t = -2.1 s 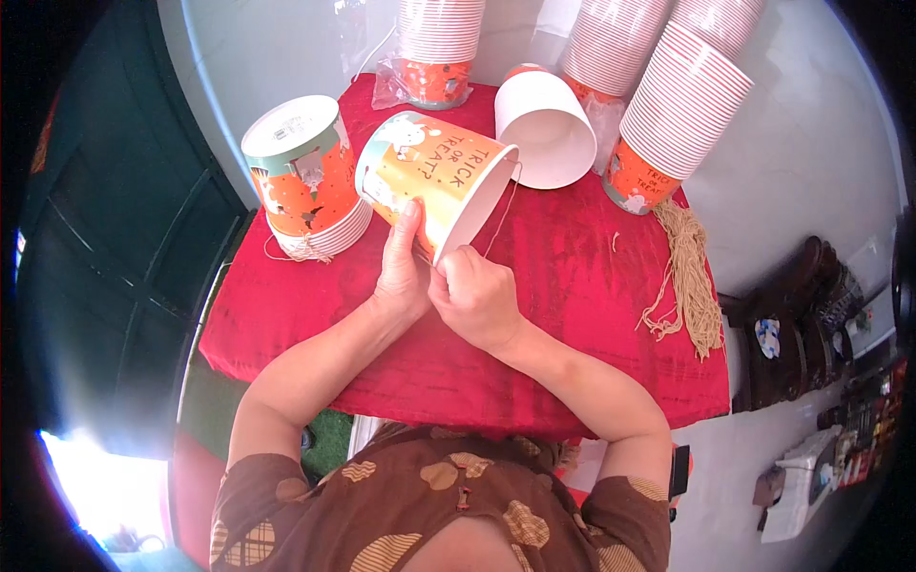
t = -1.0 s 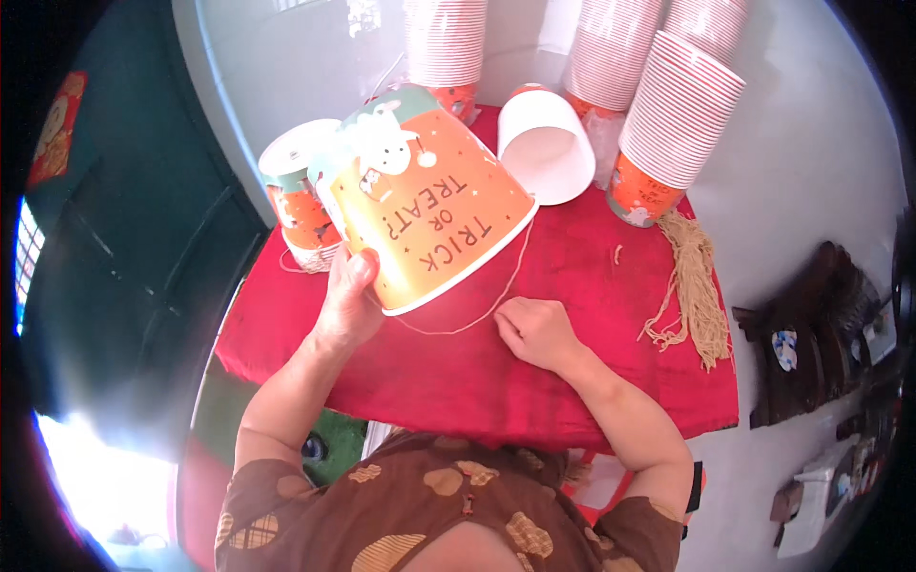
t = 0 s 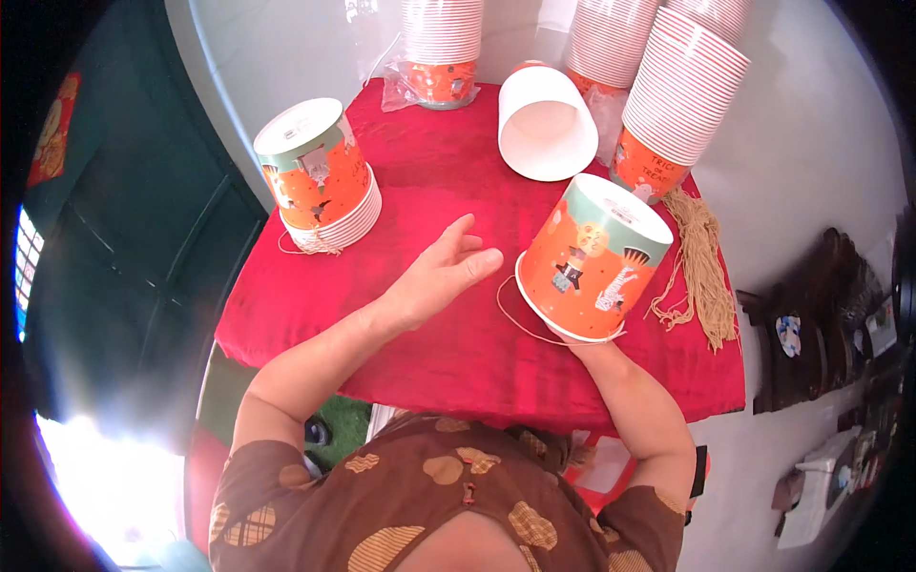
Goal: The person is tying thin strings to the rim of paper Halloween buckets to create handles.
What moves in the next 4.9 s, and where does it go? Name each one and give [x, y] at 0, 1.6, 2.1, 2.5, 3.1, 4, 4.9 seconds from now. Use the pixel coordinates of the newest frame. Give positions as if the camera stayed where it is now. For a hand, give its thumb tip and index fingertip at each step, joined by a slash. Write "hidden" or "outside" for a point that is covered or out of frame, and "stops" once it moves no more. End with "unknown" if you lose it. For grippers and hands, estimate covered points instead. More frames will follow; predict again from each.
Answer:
orange Halloween paper bucket with string handle: [593, 257] [163, 206] [217, 144] [262, 118] [303, 126] [310, 145] [312, 151]
left hand: [491, 248]/[468, 221] [123, 249]/[91, 224] [172, 164]/[173, 149] [211, 129]/[205, 109] [275, 124]/[243, 84] [293, 145]/[254, 100] [293, 155]/[261, 101]
right hand: [566, 276]/[559, 246] [495, 315]/[489, 308] [496, 313]/[493, 305] [498, 314]/[494, 305] stops

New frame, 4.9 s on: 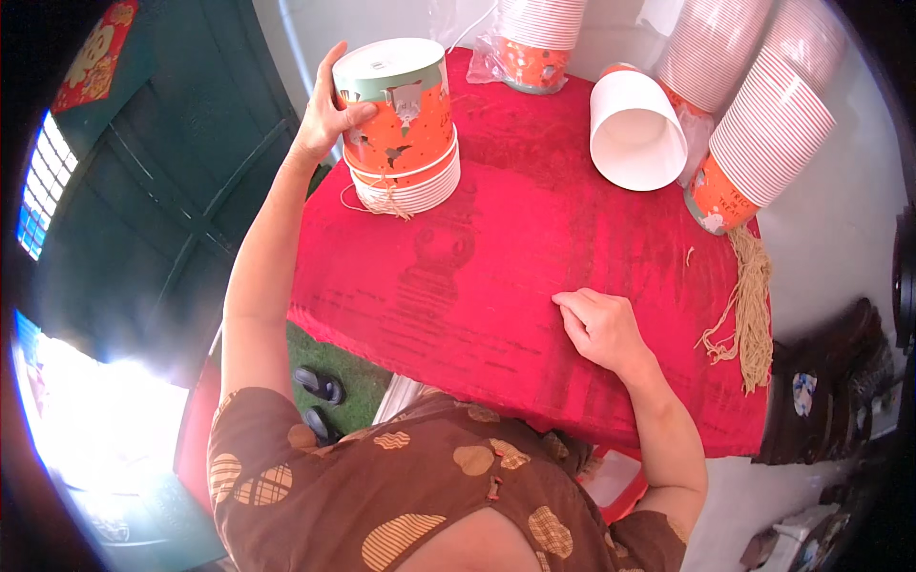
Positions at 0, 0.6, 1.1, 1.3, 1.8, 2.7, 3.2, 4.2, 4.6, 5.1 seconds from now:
left hand: [377, 109]/[345, 48] [377, 111]/[345, 49] [378, 116]/[347, 54] [377, 117]/[347, 54] [377, 119]/[347, 56] [383, 122]/[349, 60] [382, 124]/[350, 64] [561, 178]/[553, 175] [586, 160]/[570, 159] [597, 167]/[595, 153]

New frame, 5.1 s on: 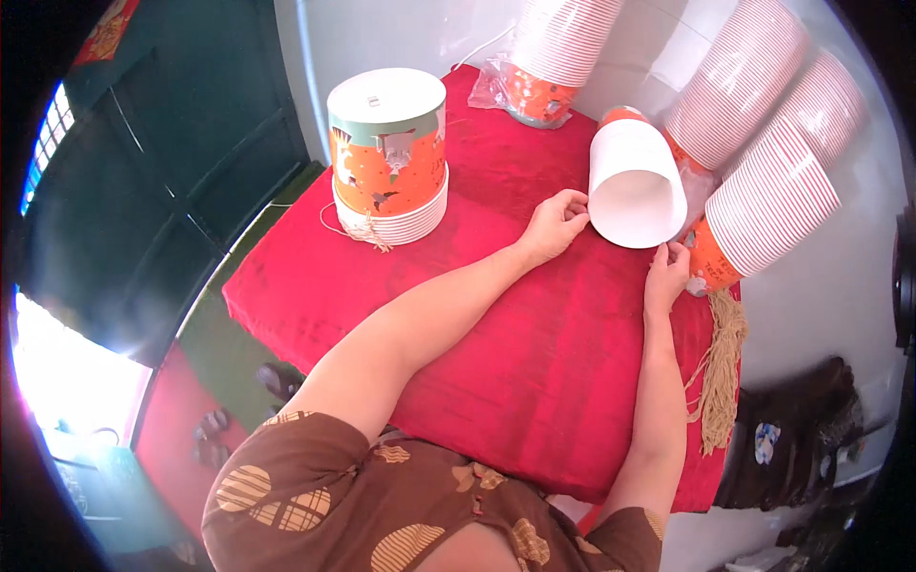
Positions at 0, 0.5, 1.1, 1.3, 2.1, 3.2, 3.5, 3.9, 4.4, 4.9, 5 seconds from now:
left hand: [587, 216]/[587, 200] [584, 216]/[583, 204] [580, 213]/[578, 203] [579, 249]/[581, 241] [330, 243]/[336, 216] [337, 246]/[355, 219] stops
right hand: [662, 244]/[669, 243] [656, 235]/[660, 242] [651, 238]/[656, 248] [649, 235]/[653, 246] [528, 177]/[526, 159] [393, 126]/[407, 114] [393, 123]/[411, 120] stops

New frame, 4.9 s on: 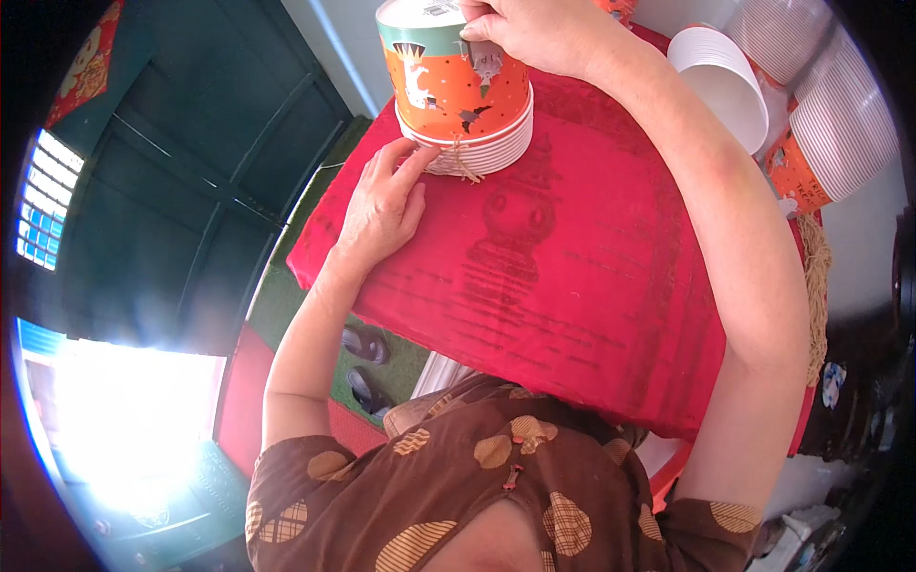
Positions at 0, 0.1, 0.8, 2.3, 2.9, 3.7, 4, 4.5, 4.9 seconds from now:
orange Halloween paper bucket: [723, 106] [723, 106] [723, 106] [723, 106] [690, 103] [694, 144] [660, 137] [672, 160] [674, 165]
right hand: [471, 26]/[488, 27] [470, 24]/[486, 26] [469, 27]/[486, 30] [731, 227]/[723, 220] [717, 235]/[712, 227] [718, 240]/[714, 235] [772, 229]/[768, 221] [780, 245]/[774, 242] [779, 252]/[777, 248]

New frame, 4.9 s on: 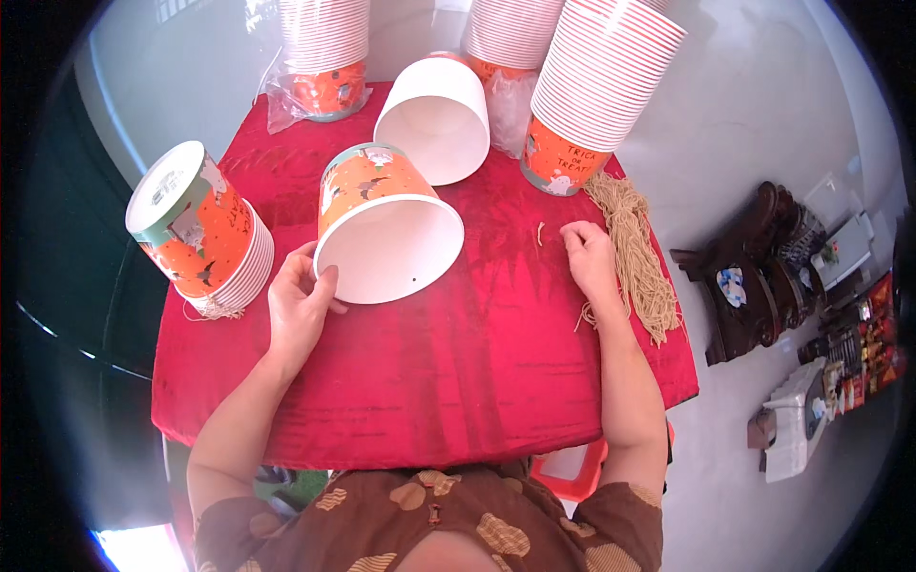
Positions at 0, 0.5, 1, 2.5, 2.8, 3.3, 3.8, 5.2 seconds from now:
orange Halloween paper bucket: [386, 226] [383, 225] [376, 226] [369, 223] [372, 224] [369, 222] [367, 220] [385, 236]
thin tan string: hidden [584, 312] [572, 311] [538, 284] [535, 291] [516, 305] [516, 304] [525, 300]
left hand: [333, 266]/[330, 272] [330, 263]/[330, 254] [329, 269]/[295, 240] [383, 307]/[380, 296] [380, 310]/[359, 304] [405, 341]/[399, 334] [360, 304]/[348, 298] [394, 331]/[394, 323]
right hand: [572, 231]/[570, 228] [591, 297]/[587, 292] [578, 312]/[582, 310] [451, 294]/[455, 265] [440, 313]/[443, 282] [421, 345]/[418, 316] [421, 339]/[430, 343] [424, 330]/[433, 336]

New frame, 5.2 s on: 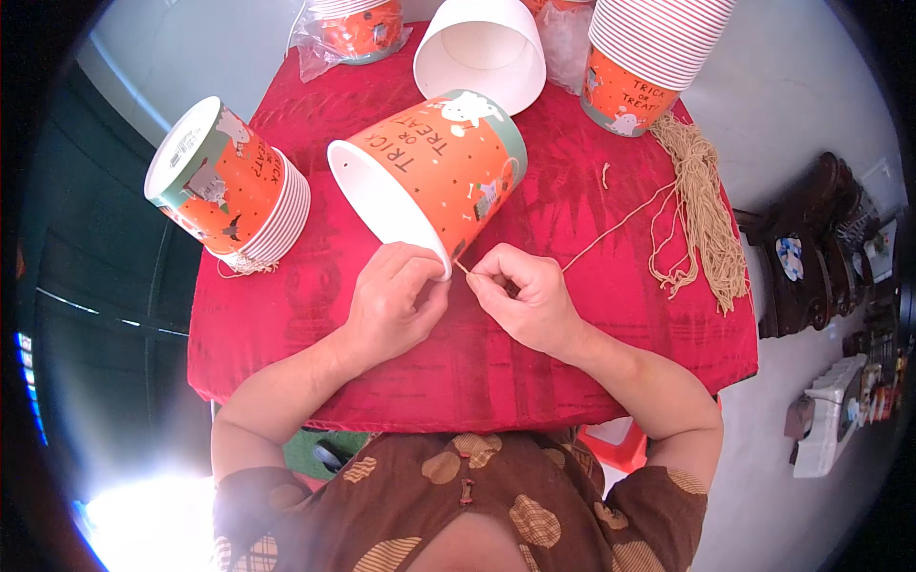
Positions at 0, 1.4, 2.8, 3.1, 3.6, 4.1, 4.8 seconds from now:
orange Halloween paper bucket: [428, 176] [404, 207] [406, 200] [407, 201] [406, 197] [400, 198] [392, 201]
left hand: [439, 282]/[439, 273] [458, 277]/[463, 271] [464, 285]/[491, 252] [469, 286]/[478, 268] [430, 263]/[445, 228] [454, 264]/[455, 252] [448, 261]/[446, 257]
right hand: [472, 281]/[482, 288] [489, 267]/[504, 276] [491, 253]/[502, 262] [493, 250]/[500, 258] [491, 252]/[502, 265] [488, 257]/[496, 265] [480, 239]/[488, 247]

